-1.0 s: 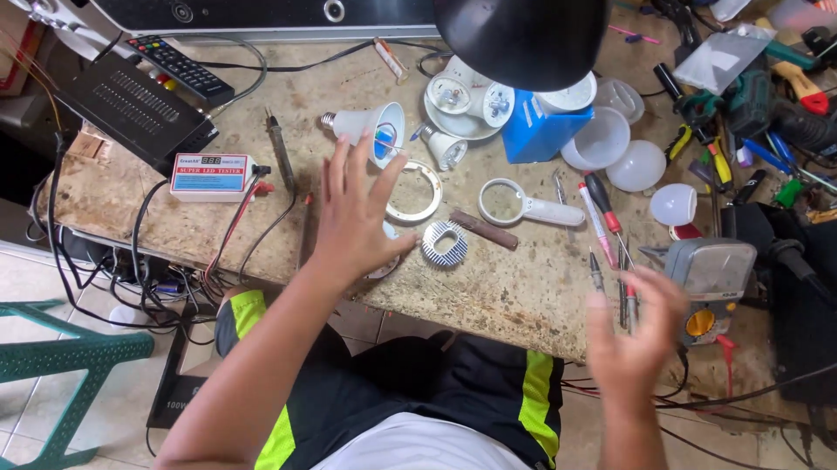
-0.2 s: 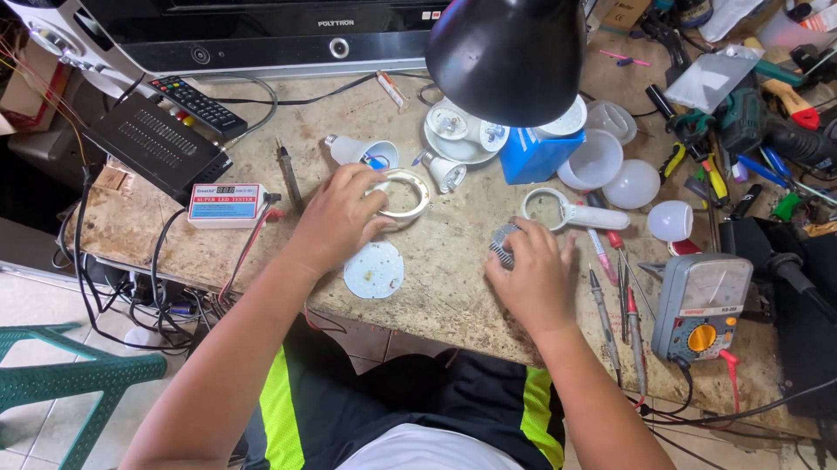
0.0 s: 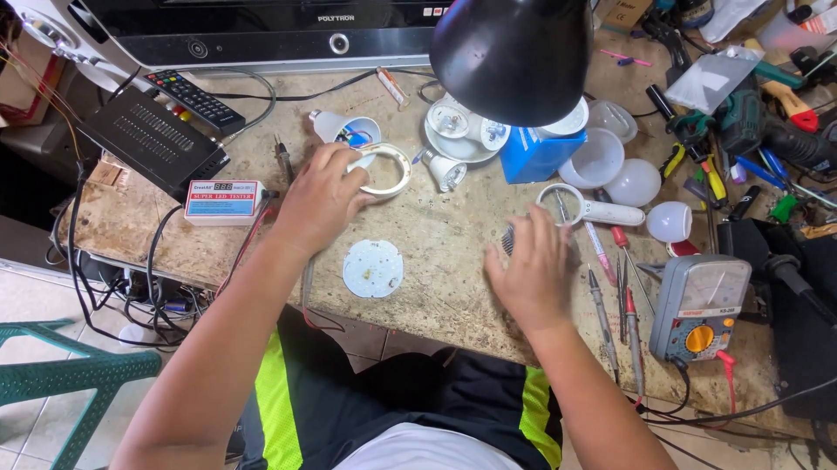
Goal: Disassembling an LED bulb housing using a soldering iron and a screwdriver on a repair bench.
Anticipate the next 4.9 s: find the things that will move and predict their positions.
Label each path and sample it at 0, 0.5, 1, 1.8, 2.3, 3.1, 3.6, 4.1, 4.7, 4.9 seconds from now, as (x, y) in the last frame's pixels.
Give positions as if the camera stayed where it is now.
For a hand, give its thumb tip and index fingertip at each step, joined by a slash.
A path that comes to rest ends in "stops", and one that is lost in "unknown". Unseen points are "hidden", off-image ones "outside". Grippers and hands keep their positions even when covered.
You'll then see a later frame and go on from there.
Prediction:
white plastic ring: (381, 170) (366, 144) stops
round white LED board: (373, 269) (373, 269) (373, 269) (377, 264) (378, 265) (380, 269) (392, 289) (398, 301) (383, 259) (396, 266)
open white bulb housing with wires: (345, 129) (332, 106) stops
left hand: (373, 200)/(360, 185) (357, 180)/(353, 155) (395, 235)/(377, 201) (360, 237)/(353, 229) (360, 237)/(356, 236) (413, 312)/(361, 242) (407, 321)/(364, 252) (402, 337)/(382, 263) (351, 270)/(383, 249) (395, 287)/(413, 245)
right hand: (488, 248)/(501, 230) (392, 236)/(415, 204) (414, 221)/(441, 196) (442, 220)/(440, 225) (449, 210)/(440, 226) (458, 203)/(453, 195) (471, 196)/(471, 185) (465, 198)/(465, 188) (448, 211)/(445, 190) (408, 337)/(390, 222)

